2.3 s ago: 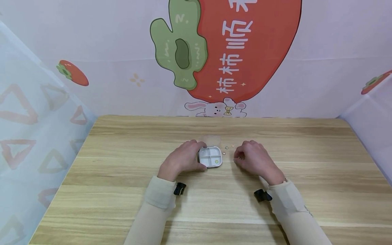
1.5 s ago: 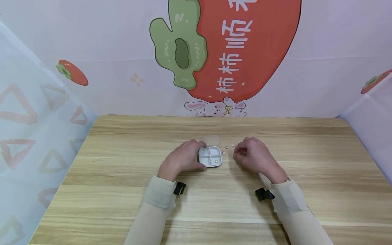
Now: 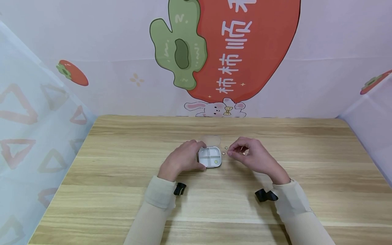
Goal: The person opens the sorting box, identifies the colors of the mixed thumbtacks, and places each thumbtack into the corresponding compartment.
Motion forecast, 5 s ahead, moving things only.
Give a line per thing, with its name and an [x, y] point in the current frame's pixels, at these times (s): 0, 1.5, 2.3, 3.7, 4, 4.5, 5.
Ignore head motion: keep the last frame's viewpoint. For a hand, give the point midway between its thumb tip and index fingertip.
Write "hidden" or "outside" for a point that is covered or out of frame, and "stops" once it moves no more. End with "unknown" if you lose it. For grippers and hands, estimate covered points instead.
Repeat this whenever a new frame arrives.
pink thumbtack: [228, 152] [222, 154] stops
right hand: [226, 155] [219, 157] stops

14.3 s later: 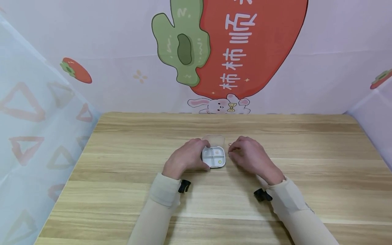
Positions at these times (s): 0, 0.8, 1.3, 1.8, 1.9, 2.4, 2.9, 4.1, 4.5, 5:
purple thumbtack: [228, 152] [229, 150] [228, 149] [225, 150] [225, 151] [224, 152] [220, 154] [217, 157] stops
right hand: [227, 154] [228, 152] [227, 151] [224, 153] [224, 153] [222, 155] [219, 158] [216, 160] stops

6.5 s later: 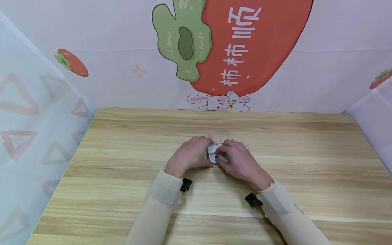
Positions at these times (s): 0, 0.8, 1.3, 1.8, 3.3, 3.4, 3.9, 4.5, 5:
right hand: [214, 158] [214, 158] [218, 155] [225, 150] [243, 144] [243, 144] [244, 146] [242, 151] [242, 153]

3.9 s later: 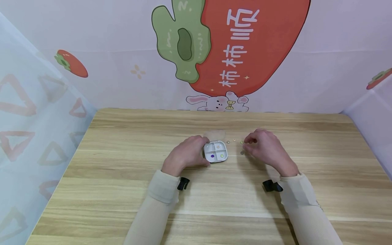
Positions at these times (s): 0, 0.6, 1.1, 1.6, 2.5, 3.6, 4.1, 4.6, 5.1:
dark thumbtack: [242, 152] [241, 152] [241, 153] [241, 153] [241, 153] [240, 150] [238, 148] [237, 147] [234, 146]
right hand: [242, 147] [241, 151] [241, 153] [240, 154] [240, 155] [240, 151] [238, 150] [237, 149] [233, 149]

